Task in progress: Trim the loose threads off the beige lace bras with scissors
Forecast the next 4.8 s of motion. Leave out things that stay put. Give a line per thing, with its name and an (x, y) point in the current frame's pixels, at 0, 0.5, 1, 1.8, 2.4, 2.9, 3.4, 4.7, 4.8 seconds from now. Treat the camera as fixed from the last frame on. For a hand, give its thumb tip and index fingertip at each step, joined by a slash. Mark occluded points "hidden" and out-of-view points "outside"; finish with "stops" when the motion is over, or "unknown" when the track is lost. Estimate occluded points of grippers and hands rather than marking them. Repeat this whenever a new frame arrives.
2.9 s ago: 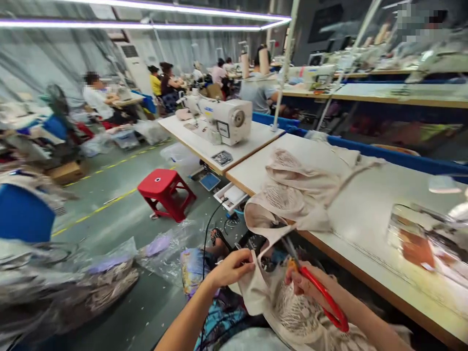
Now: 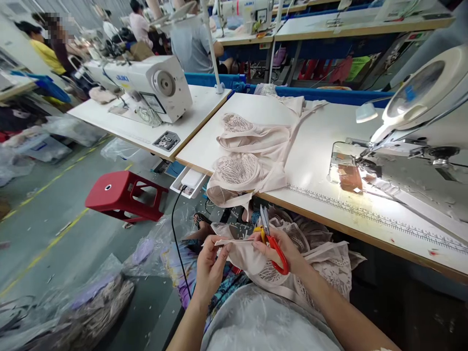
red and yellow scissors: (268, 239) (269, 246) (268, 247) (261, 237) (257, 236) (265, 235) (266, 234) (386, 275) (398, 279)
beige lace bra: (256, 263) (256, 260) (255, 260) (265, 268) (267, 270) (293, 278) (295, 277) (306, 278) (306, 278)
left hand: (228, 245)/(229, 244) (228, 244)/(227, 243) (225, 239)/(224, 233) (240, 235)/(237, 238) (237, 233)/(234, 236) (234, 235)/(229, 239) (234, 236)/(229, 241) (242, 227)/(239, 218) (253, 215)/(246, 205)
right hand: (252, 246)/(257, 245) (259, 242)/(259, 242) (260, 245)/(259, 240) (245, 239)/(255, 237) (243, 237)/(255, 238) (256, 249)/(272, 239) (266, 233)/(279, 238) unknown

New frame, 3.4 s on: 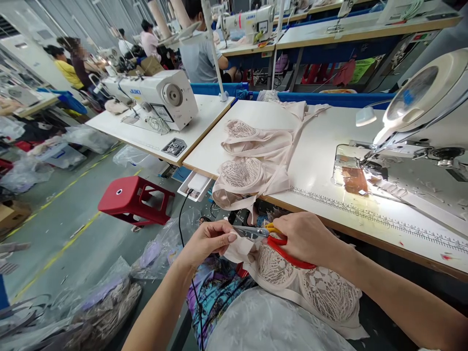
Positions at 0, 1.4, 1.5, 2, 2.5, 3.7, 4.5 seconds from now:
red and yellow scissors: (269, 235) (392, 278) (405, 282) (278, 166) (247, 198) (259, 268) (258, 270)
beige lace bra: (298, 278) (309, 278) stops
beige lace bra: (256, 161) (256, 161) (256, 161) (238, 186) hidden (229, 261) (233, 271)
left hand: (238, 236)/(234, 242) (246, 230)/(243, 220) (257, 217)/(251, 207) (230, 214)/(233, 221) unknown

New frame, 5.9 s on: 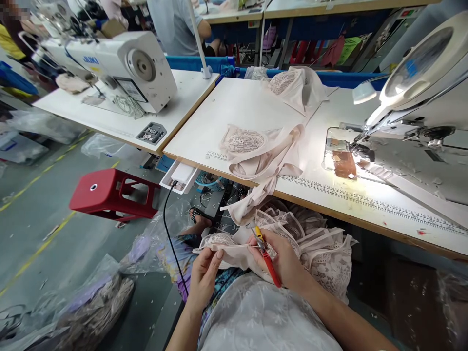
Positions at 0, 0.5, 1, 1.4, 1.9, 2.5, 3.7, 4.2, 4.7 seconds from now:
red and yellow scissors: hidden (270, 250) (244, 254) (259, 243) (254, 232) (261, 231) (251, 239) outside (351, 229)
beige lace bra: (241, 253) (242, 252) (241, 257) (254, 257) (267, 264) (295, 277) (245, 276) (331, 289) (302, 270)
left hand: (220, 251)/(227, 250) (217, 247)/(223, 244) (232, 253)/(242, 248) (231, 238)/(237, 240) (225, 229)/(229, 233) (231, 234)/(227, 243) (230, 242)/(236, 227) (225, 280)/(243, 278) (233, 222)/(232, 212)

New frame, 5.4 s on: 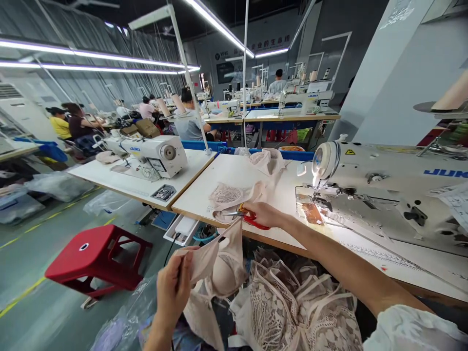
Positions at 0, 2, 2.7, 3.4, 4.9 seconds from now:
red and yellow scissors: (244, 214) (251, 316) (240, 299) (241, 301) hidden
beige lace bra: (216, 268) (225, 312) (224, 315) (226, 310) (232, 292)
left hand: (189, 254)/(194, 259) (216, 302)/(220, 309) (219, 307)/(223, 318) (219, 302)/(224, 316) (212, 295)/(214, 291)
right hand: (247, 219)/(249, 216) (238, 332)/(253, 341) (227, 302)/(234, 300) (228, 304)/(231, 301) unknown

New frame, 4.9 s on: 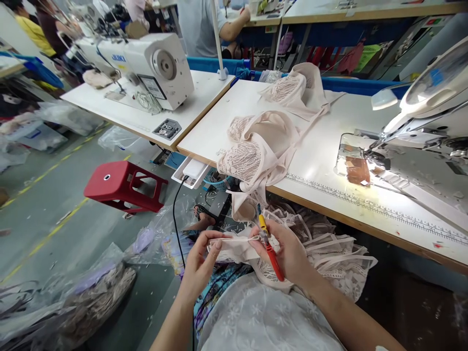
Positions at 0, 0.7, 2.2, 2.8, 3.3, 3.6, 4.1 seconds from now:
red and yellow scissors: hidden (263, 237) (274, 231) (273, 228) (273, 232) (276, 240) (280, 230)
beige lace bra: (245, 251) (255, 255) (279, 265) (303, 277) (305, 278) (307, 281) (309, 283)
left hand: (220, 242)/(223, 237) (236, 233)/(239, 236) (245, 224)/(236, 231) (245, 232)/(238, 239) (245, 239)/(234, 243) (247, 238)/(233, 245) (252, 242)/(242, 247)

